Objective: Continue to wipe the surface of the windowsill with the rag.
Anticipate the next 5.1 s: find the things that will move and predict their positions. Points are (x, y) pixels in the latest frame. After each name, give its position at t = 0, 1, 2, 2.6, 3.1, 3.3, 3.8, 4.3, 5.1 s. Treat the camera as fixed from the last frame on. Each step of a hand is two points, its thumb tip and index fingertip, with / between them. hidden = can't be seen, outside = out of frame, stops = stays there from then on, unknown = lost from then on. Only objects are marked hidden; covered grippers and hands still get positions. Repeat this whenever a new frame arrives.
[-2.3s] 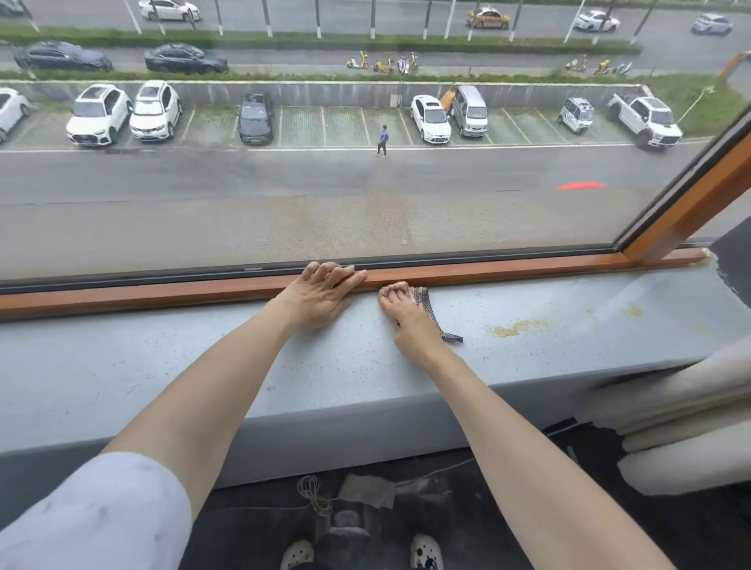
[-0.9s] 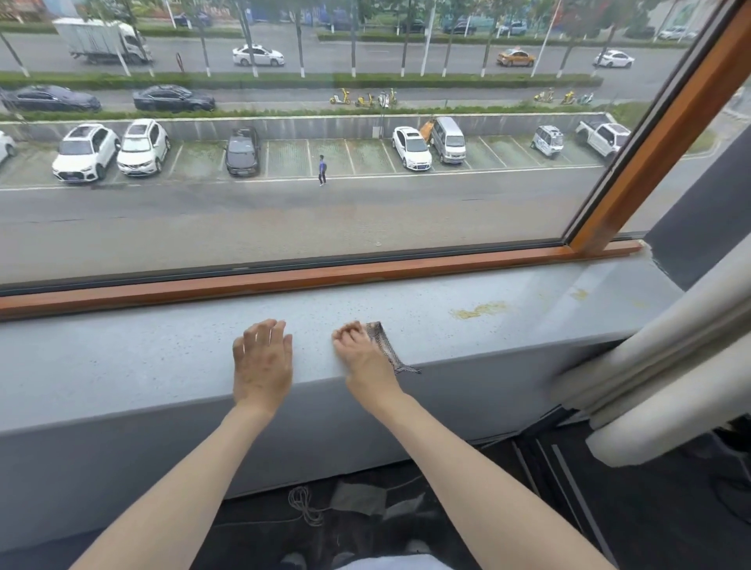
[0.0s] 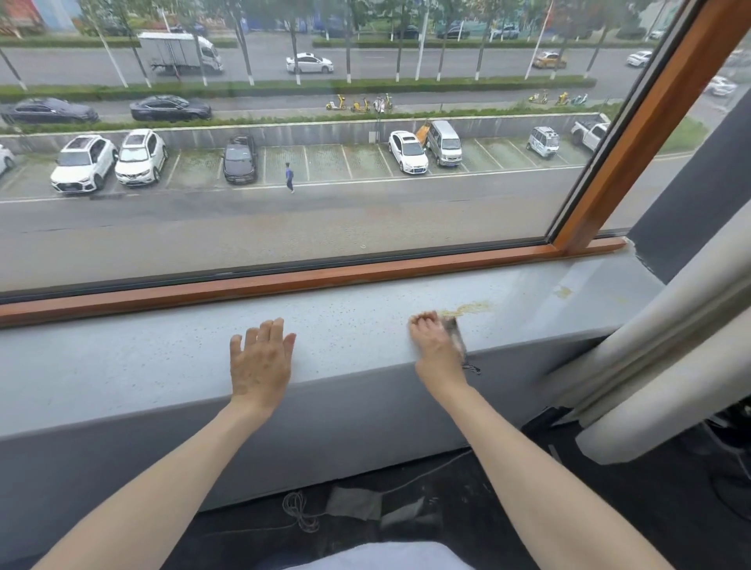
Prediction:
tan rag with checkered trim: (449, 331) (420, 321) (448, 295) (454, 304) (483, 311) (483, 322) (468, 333) (480, 309) (454, 333)
left hand: (283, 340)/(273, 330) (357, 336)/(356, 331) stops
right hand: (432, 349)/(416, 312) (408, 341)/(384, 309) (439, 307)/(412, 292) (447, 322)/(414, 298) (477, 327)/(449, 308) (473, 340)/(445, 316) (472, 358)/(432, 328) (482, 327)/(456, 323) (464, 346)/(446, 347)

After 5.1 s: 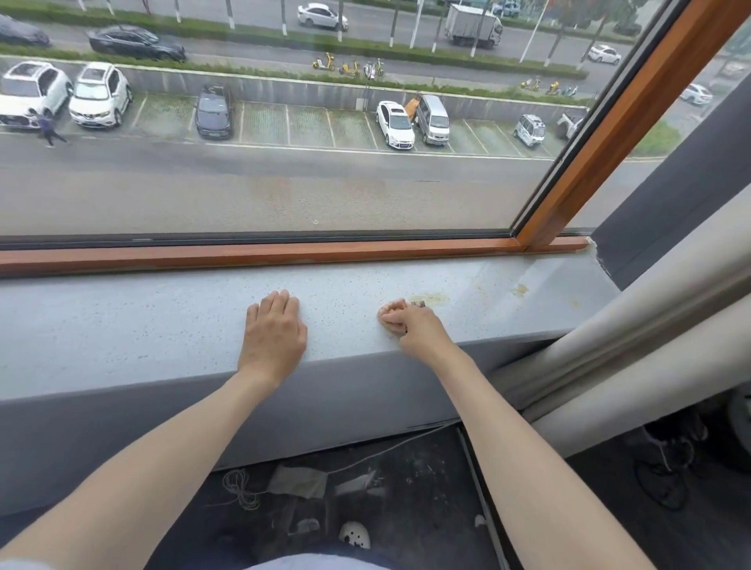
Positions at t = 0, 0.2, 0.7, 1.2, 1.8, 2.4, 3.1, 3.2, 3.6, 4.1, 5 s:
tan rag with checkered trim: (397, 317) (393, 350) (442, 337) (452, 330) (411, 346) (401, 351) (412, 328) (424, 327) (406, 331) (391, 312) (379, 313)
left hand: (293, 318)/(291, 311) (292, 321)/(291, 312) (349, 325)/(359, 311) (450, 326)/(454, 321) (409, 329)/(411, 323) (400, 336)/(406, 327) (415, 310)/(421, 308) (429, 309)/(434, 305) (403, 311)/(407, 310) (395, 305)/(394, 308) (364, 310)/(381, 318)
right hand: (405, 332)/(387, 332) (399, 362)/(383, 375) (464, 341)/(434, 307) (471, 341)/(454, 305) (414, 314)/(422, 313) (437, 318)/(424, 331) (466, 315)/(453, 310) (472, 314)/(462, 304) (469, 330)/(469, 336) (450, 320)/(449, 296) (436, 337)/(441, 305)

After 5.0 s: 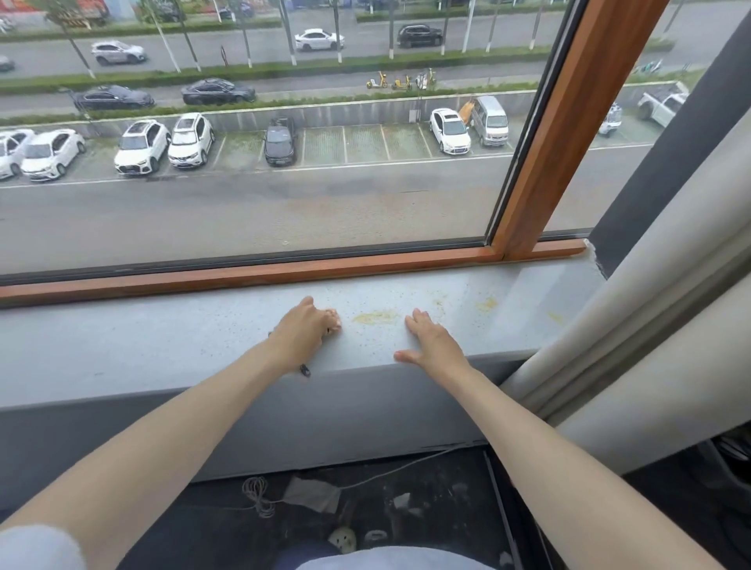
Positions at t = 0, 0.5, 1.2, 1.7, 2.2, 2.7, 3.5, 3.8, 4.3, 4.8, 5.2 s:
tan rag with checkered trim: (329, 324) (340, 342) (369, 330) (371, 351) (379, 326) (379, 323) (385, 334) (380, 322) (361, 337) (357, 314) (373, 312)
left hand: (309, 321)/(333, 329) (329, 343)/(346, 348) (368, 326)/(381, 330) (363, 355)/(376, 361) (367, 321)/(387, 323) (365, 319)/(387, 327) (373, 336)/(386, 340) (352, 316)/(376, 321) (346, 339)/(370, 335) (353, 292)/(361, 293) (370, 305)/(375, 298)
right hand: (394, 351)/(407, 314) (397, 360)/(410, 321) (406, 363)/(420, 320) (408, 365)/(422, 321) (411, 360)/(425, 317) (414, 350)/(427, 306) (411, 343)/(423, 301) (409, 343)/(423, 299) (409, 342)/(422, 299) (416, 345)/(429, 303) (416, 348)/(429, 306)

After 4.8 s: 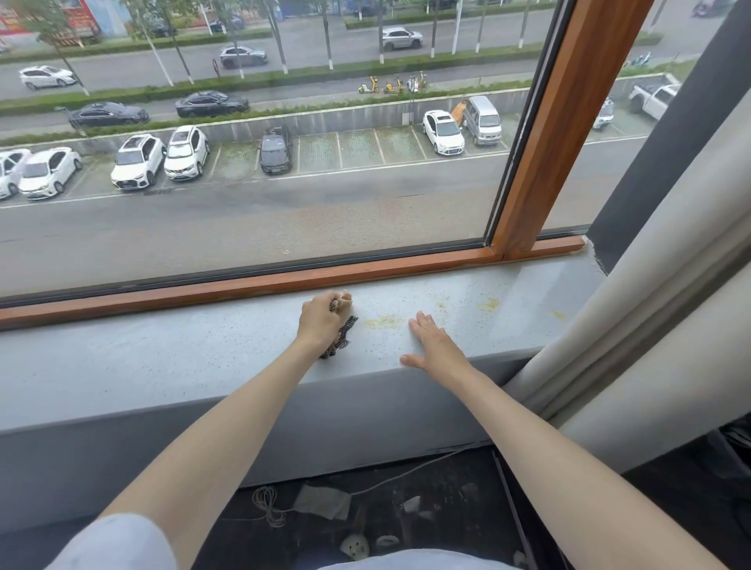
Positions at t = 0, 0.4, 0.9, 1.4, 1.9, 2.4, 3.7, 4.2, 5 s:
tan rag with checkered trim: (344, 327) (359, 325) (365, 362) (380, 356) (397, 347) (382, 319) (378, 350) (362, 323) (357, 336)
left hand: (339, 306)/(347, 306) (356, 317)/(361, 310) (381, 349)/(380, 351) (380, 339)/(379, 323) (391, 317)/(409, 321) (350, 292)/(352, 298) (351, 357)/(379, 353) (342, 321)/(359, 324) (333, 336)/(350, 338)
right hand: (402, 355)/(414, 313) (401, 358)/(413, 316) (411, 354)/(405, 319) (436, 338)/(417, 317) (415, 324)/(422, 323) (417, 286)/(410, 293) (395, 348)/(413, 311) (393, 360)/(411, 325) (395, 363)/(416, 336)

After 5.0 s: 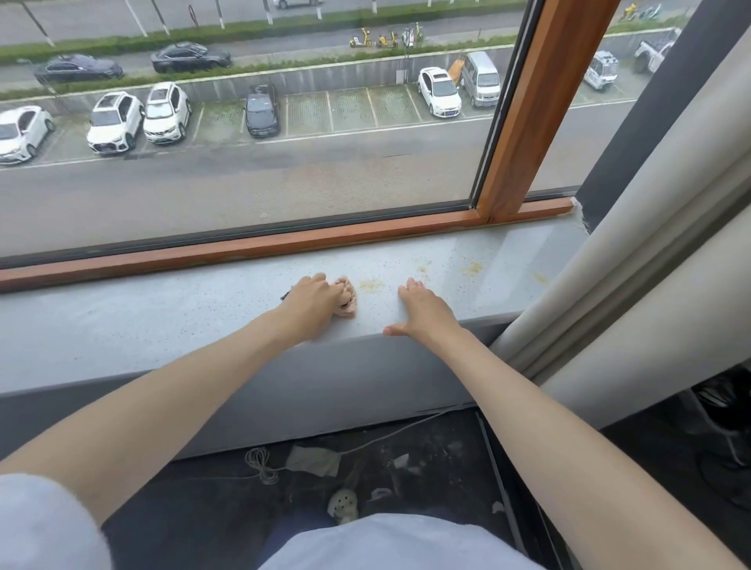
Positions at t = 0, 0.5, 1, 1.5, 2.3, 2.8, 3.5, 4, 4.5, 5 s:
tan rag with checkered trim: (343, 300) (328, 303) (359, 287) (373, 283) (372, 278) (363, 280) (361, 267) (366, 270) (336, 278) (350, 272)
left hand: (317, 300)/(335, 303) (299, 303)/(319, 309) (343, 289)/(350, 296) (361, 277)/(368, 283) (357, 273)/(370, 278) (344, 281)/(361, 288) (345, 263)/(353, 274) (345, 266)/(357, 277) (307, 273)/(335, 287) (324, 265)/(350, 277)
right hand: (382, 328)/(404, 300) (378, 329)/(400, 297) (377, 326)/(398, 287) (376, 329)/(396, 285) (379, 328)/(399, 280) (376, 326)/(397, 279) (376, 314)/(397, 267) stops

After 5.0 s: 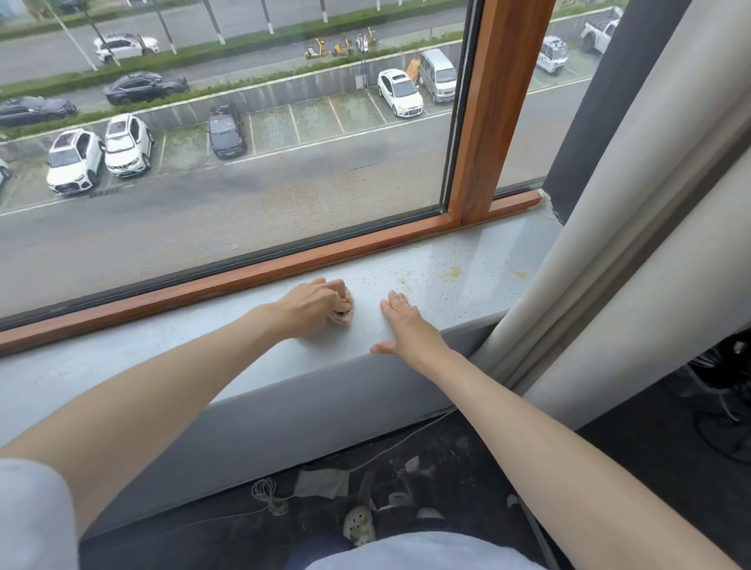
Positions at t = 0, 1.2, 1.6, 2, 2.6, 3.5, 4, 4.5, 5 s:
tan rag with checkered trim: (341, 306) (355, 320) (349, 300) (328, 310) (336, 325) (323, 326) (322, 354) (300, 395) (253, 381)
left hand: (314, 303)/(342, 310) (336, 308)/(347, 311) (331, 290)/(331, 300) (318, 294)/(322, 298) (332, 315)/(326, 318) (322, 312)/(315, 315) (306, 367)/(325, 343) (267, 433)/(294, 403) (227, 422)/(258, 383)
right hand: (370, 345)/(384, 292) (372, 344)/(385, 293) (372, 342)/(385, 290) (372, 344)/(385, 294) (372, 346)/(385, 294) (367, 354)/(382, 301) (365, 357)/(379, 306) (370, 369)/(393, 318) (376, 375)/(399, 328)

